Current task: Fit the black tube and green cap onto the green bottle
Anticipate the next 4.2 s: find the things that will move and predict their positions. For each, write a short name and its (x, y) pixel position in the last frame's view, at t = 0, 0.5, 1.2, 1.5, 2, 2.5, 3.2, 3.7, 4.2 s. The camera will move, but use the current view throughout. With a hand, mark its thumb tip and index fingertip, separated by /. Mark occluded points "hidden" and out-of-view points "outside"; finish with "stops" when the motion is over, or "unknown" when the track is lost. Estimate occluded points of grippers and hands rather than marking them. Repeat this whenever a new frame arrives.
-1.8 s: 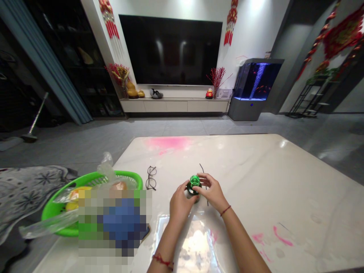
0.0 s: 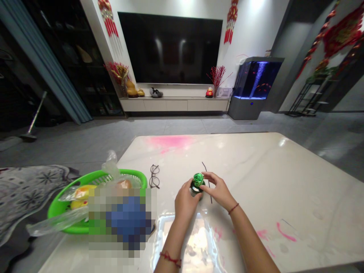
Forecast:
shiny green cap: (198, 179) (198, 179) (198, 179) (198, 178) (198, 178) (198, 178) (198, 178) (197, 179) (201, 171)
left hand: (200, 194)/(193, 178) (199, 194)/(195, 177) (200, 194)/(193, 178) (199, 193)/(193, 177) (198, 193)/(194, 180) (194, 186)/(193, 181) (196, 189)/(193, 181) (192, 189)/(193, 182) (191, 178)/(200, 179)
right hand: (201, 186)/(201, 174) (199, 187)/(198, 176) (201, 185)/(201, 174) (199, 186)/(199, 175) (198, 186)/(198, 176) (198, 187)/(198, 175) (198, 188)/(198, 173) (195, 195)/(194, 178) (197, 192)/(197, 174)

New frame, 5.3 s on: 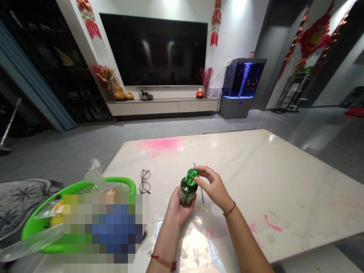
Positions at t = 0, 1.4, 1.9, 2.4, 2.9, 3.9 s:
right hand: (195, 179)/(193, 169) (191, 181)/(193, 168) (191, 182)/(193, 169) (192, 185)/(191, 167) (190, 187)/(189, 170) (190, 184)/(192, 167)

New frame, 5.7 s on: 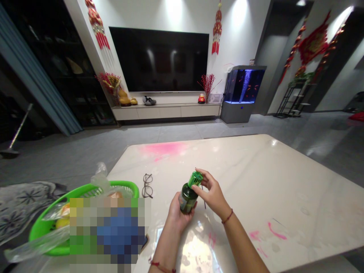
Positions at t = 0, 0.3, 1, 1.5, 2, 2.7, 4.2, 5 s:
dark green bottle: (187, 199) (187, 197) (187, 197) (187, 196) (187, 196) (187, 196) (194, 193) (188, 196)
shiny green cap: (195, 180) (198, 178) (201, 177) (201, 177) (201, 178) (205, 181) (209, 187) (200, 193)
right hand: (194, 188)/(196, 170) (196, 185)/(198, 169) (199, 183)/(201, 169) (199, 183)/(201, 170) (199, 183)/(201, 172) (205, 180)/(201, 176) (197, 189)/(196, 184) (191, 196)/(190, 190)

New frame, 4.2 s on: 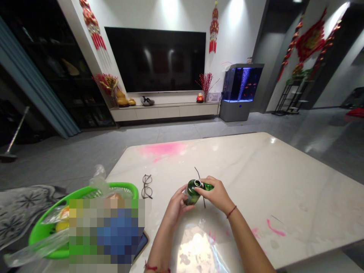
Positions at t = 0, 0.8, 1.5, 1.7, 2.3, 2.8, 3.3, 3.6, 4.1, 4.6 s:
dark green bottle: (192, 193) (187, 196) (185, 192) (185, 191) (186, 192) (185, 192) (185, 193) stops
shiny green cap: (208, 187) (199, 192) (200, 190) (199, 189) (200, 191) (198, 191) (197, 191) (205, 185) (204, 186) (200, 186)
left hand: (189, 197)/(189, 185) (195, 202)/(189, 187) (195, 198)/(188, 184) (194, 198)/(187, 182) (188, 203)/(184, 185) (185, 201)/(181, 186) (184, 201)/(181, 182) (185, 196)/(180, 178) (201, 196)/(198, 186) (200, 195)/(196, 184)
right hand: (196, 189)/(195, 184) (190, 196)/(189, 190) (192, 192)/(189, 185) (192, 191)/(189, 184) (192, 196)/(192, 184) (191, 196)/(190, 184) (190, 197)/(191, 186) (197, 182)/(197, 178) (204, 174)/(201, 174) (200, 176)/(197, 175)

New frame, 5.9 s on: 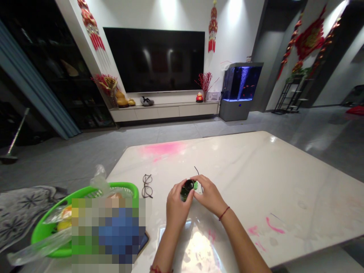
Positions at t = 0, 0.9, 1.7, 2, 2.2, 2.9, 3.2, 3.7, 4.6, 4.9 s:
shiny green cap: (191, 186) (223, 179) (221, 182) stops
thin black tube: (198, 172) (198, 172) (198, 172) (198, 172) (198, 172) (200, 182) (195, 180) (190, 173) stops
thin translucent white tube: hidden hidden hidden hidden hidden hidden hidden (199, 171) (189, 180) (189, 180)
left hand: (192, 190)/(187, 180) (187, 193)/(176, 184) (187, 192)/(180, 185) stops
right hand: (195, 191)/(189, 181) (221, 182)/(222, 175) (206, 183)/(206, 171) (198, 189)/(195, 182) (196, 192)/(193, 186) (201, 190)/(202, 189) (202, 186)/(203, 188) (207, 169)/(206, 168) (193, 176)/(191, 174) (192, 177)/(190, 176)

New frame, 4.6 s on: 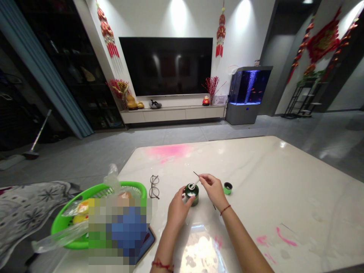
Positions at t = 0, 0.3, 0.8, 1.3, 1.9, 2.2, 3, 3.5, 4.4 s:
thin black tube: (197, 174) (197, 174) (197, 174) (197, 174) (197, 174) (197, 174) (206, 188) (199, 186) (204, 170)
left hand: (193, 196)/(187, 187) (193, 197)/(187, 187) (193, 197)/(187, 187) (192, 197)/(187, 187) (191, 197)/(187, 187) (192, 197)/(187, 187) (193, 197)/(186, 187) (193, 197)/(186, 187) (199, 196)/(198, 193)
right hand: (200, 178)/(198, 177) (199, 179)/(197, 178) (193, 185)/(189, 184) (192, 188)/(188, 183) (192, 189)/(189, 189) (193, 188)/(189, 186) (214, 197)/(214, 195) (206, 194)/(207, 197) (202, 181)/(202, 184)

